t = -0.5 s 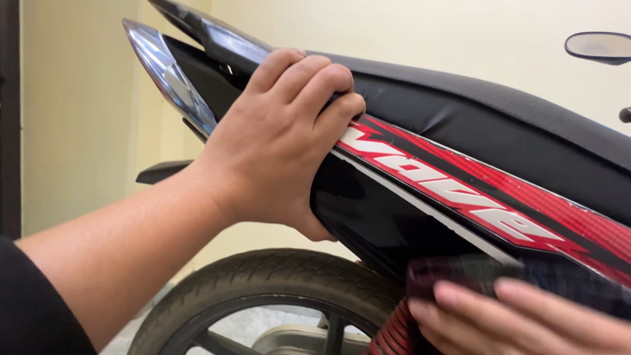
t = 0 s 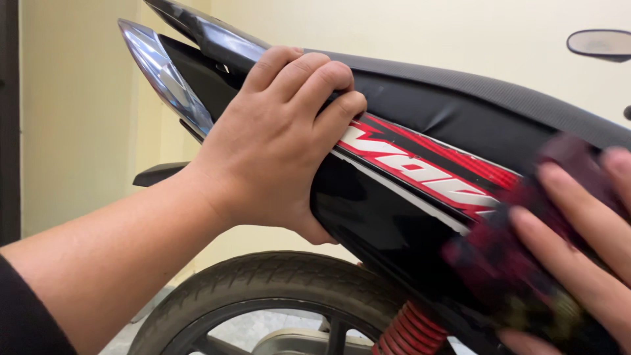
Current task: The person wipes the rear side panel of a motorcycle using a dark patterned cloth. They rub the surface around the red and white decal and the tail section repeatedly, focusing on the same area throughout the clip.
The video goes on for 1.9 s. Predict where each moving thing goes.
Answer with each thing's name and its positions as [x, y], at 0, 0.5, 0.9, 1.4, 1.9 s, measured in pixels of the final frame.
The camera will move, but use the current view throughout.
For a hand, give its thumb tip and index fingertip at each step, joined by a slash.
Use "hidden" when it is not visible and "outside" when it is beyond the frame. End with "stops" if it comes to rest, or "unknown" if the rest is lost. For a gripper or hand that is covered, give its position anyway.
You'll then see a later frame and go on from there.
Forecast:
dark patterned cloth: hidden hidden [527, 264] [499, 253] [499, 258]
left hand: [348, 235]/[354, 106] [344, 233]/[348, 102] [345, 238]/[350, 100] [315, 247]/[363, 107] [300, 227]/[330, 79]

